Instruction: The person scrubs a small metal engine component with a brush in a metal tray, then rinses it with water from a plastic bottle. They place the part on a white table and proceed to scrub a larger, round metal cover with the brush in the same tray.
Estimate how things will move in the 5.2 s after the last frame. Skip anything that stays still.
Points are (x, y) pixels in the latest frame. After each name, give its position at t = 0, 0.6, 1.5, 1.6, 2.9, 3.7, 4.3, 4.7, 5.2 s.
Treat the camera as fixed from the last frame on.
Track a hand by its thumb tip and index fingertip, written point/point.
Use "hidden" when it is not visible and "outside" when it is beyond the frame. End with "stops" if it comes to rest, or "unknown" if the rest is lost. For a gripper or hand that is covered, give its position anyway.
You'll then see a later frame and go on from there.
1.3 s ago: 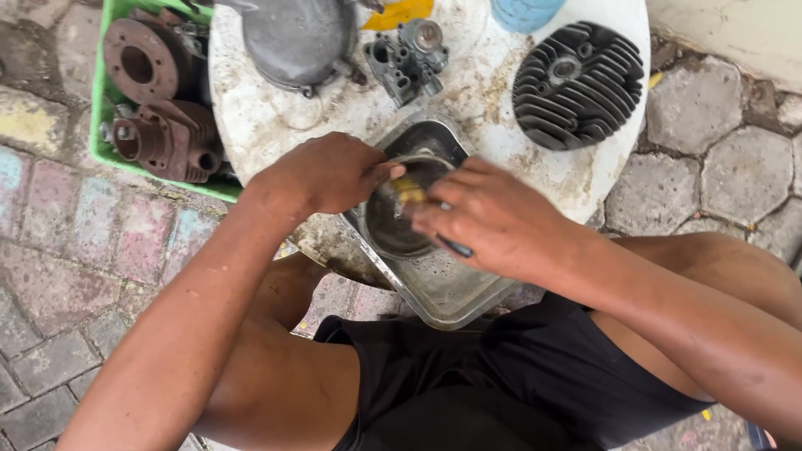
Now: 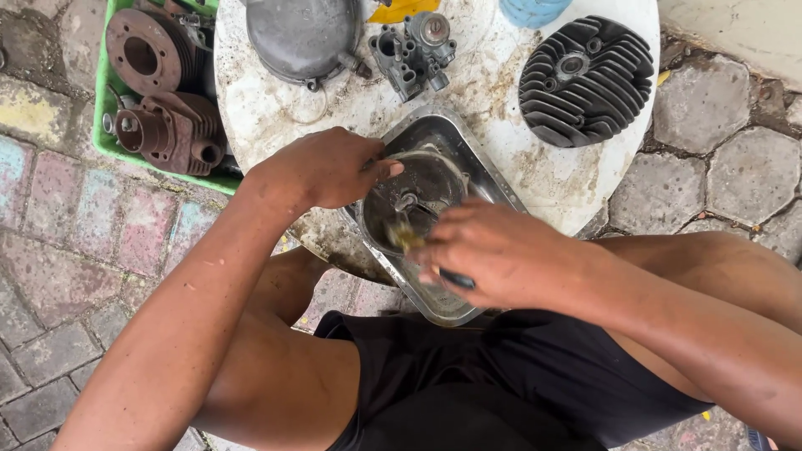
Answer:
small cleaning brush with black handle: (432, 262) (432, 267) (430, 233) (429, 229) (451, 237) (446, 241) (430, 228) (453, 206) (443, 244)
right hand: (436, 284)/(420, 265) (429, 292)/(409, 267) (419, 246)/(413, 228) (416, 244)/(411, 226) (443, 242)/(454, 243) (439, 248)/(447, 246) (443, 251)/(440, 247) (469, 248)/(450, 228) (445, 259)/(455, 257)

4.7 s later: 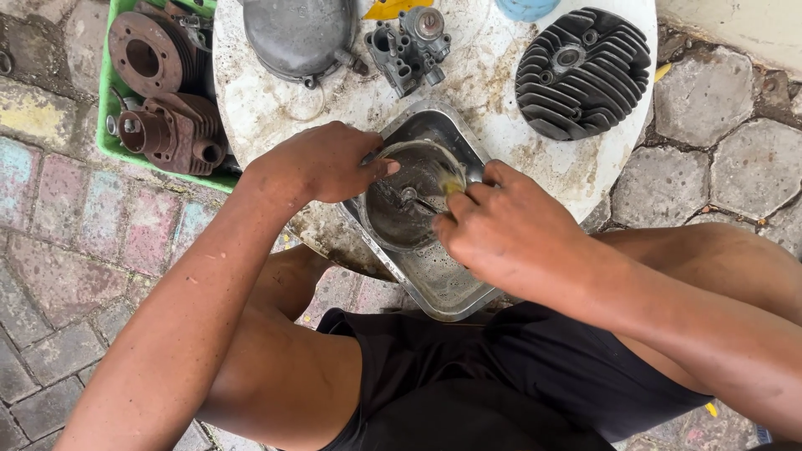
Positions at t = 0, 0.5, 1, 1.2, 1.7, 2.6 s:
small cleaning brush with black handle: (452, 200) (443, 239) (437, 230) (434, 227) (437, 212) (446, 213)
right hand: (470, 242)/(450, 222) (445, 253)/(456, 252) (436, 243)/(443, 243) (451, 254)/(437, 238) (452, 240)/(438, 223) (469, 256)/(458, 232)

